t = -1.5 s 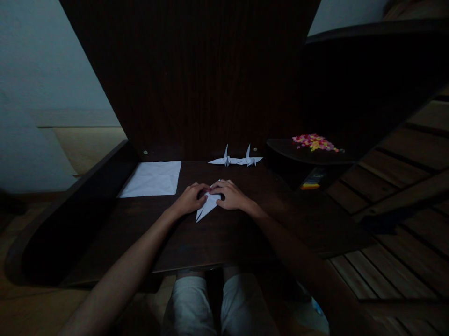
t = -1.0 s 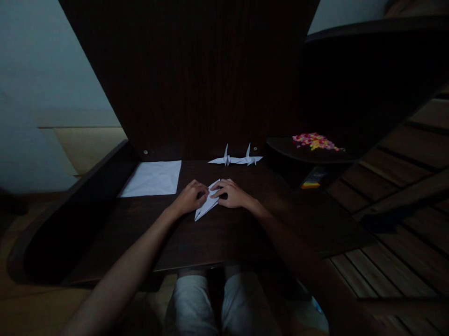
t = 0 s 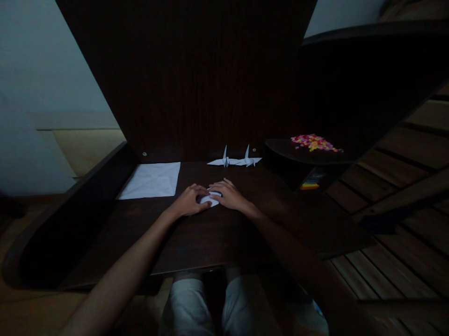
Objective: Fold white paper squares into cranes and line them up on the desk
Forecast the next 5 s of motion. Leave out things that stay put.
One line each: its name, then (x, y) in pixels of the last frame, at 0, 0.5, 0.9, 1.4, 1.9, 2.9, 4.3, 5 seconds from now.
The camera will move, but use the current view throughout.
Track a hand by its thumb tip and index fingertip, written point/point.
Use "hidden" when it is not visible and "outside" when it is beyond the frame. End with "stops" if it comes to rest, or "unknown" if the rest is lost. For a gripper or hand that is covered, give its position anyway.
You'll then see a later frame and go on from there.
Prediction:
left hand: (211, 204)/(213, 196) (206, 199)/(213, 195) (202, 198)/(210, 197) (201, 199)/(211, 197) (206, 200)/(210, 199) stops

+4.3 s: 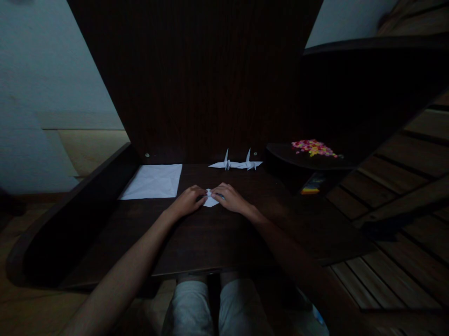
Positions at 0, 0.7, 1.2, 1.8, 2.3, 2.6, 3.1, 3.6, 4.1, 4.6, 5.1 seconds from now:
partly folded white paper crane: (210, 200) (211, 202) (211, 204) (210, 204) (213, 203) (210, 190) (211, 190) (213, 194) (214, 193) stops
left hand: (207, 198)/(210, 197) (209, 199)/(208, 200) (210, 201)/(210, 201) (209, 202)/(208, 201) (212, 199)/(214, 196) (207, 187)/(206, 187) (209, 191)/(210, 183) (211, 192)/(213, 190) (209, 185)/(211, 194) (213, 191)/(210, 191) unknown
right hand: (212, 196)/(208, 195) (211, 198)/(209, 199) (210, 199)/(210, 200) (211, 201)/(212, 202) (212, 195)/(210, 193) (229, 176)/(232, 164) (213, 187)/(215, 181) (213, 188)/(213, 181) (214, 187)/(216, 183) (214, 186)/(218, 179) (214, 188)/(214, 184)

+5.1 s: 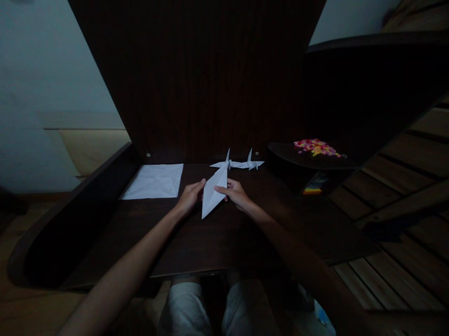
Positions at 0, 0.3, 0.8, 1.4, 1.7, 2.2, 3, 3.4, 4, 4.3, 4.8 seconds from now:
partly folded white paper crane: (215, 190) (215, 193) (211, 191) (209, 190) (210, 192) (212, 196) (205, 186) (211, 195) stops
right hand: (215, 188)/(215, 184) (214, 189)/(215, 186) (215, 188)/(216, 188) (217, 187)/(215, 189) (214, 189)/(216, 191) (216, 183)/(220, 191) (210, 192)/(216, 199) (213, 187)/(218, 194) (215, 187)/(218, 189) stops

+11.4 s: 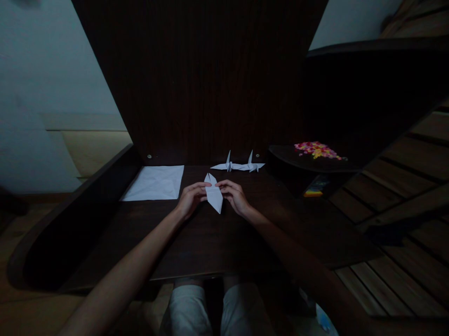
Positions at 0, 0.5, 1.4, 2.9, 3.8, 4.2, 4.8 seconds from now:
partly folded white paper crane: (213, 193) (212, 193) (211, 188) (213, 198) (212, 203) (214, 205) (211, 211)
left hand: (206, 192)/(210, 186) (204, 192)/(210, 186) (210, 186)/(209, 187) (213, 189)/(210, 195) (213, 189)/(211, 194) (216, 193)/(213, 193) (216, 194)/(217, 183)

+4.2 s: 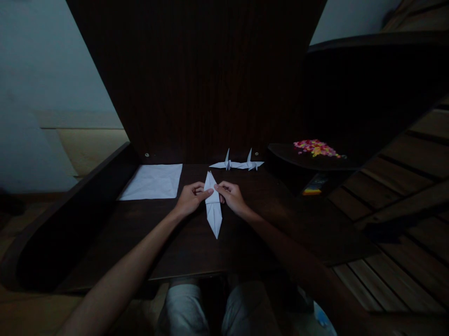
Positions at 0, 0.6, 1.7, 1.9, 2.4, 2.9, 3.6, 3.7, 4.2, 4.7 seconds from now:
partly folded white paper crane: (213, 203) (209, 209) (210, 203) (216, 203) (216, 203) (214, 202) (209, 198) (209, 198) (210, 194) (210, 191)
left hand: (215, 192)/(211, 192) (214, 193)/(215, 181) (209, 185)/(213, 188) (207, 182)/(216, 187) (216, 194)/(215, 183) (213, 192)/(209, 177) (207, 186)/(201, 177) (207, 185)/(202, 180) (203, 189)/(207, 184) (205, 189)/(207, 183)
right hand: (215, 186)/(217, 194) (215, 185)/(214, 189) (212, 192)/(210, 183) (213, 189)/(214, 181) (214, 187)/(216, 182) (217, 184)/(214, 184) (213, 189)/(215, 180) (213, 190)/(215, 182) (217, 190)/(213, 187) (215, 192)/(213, 187)

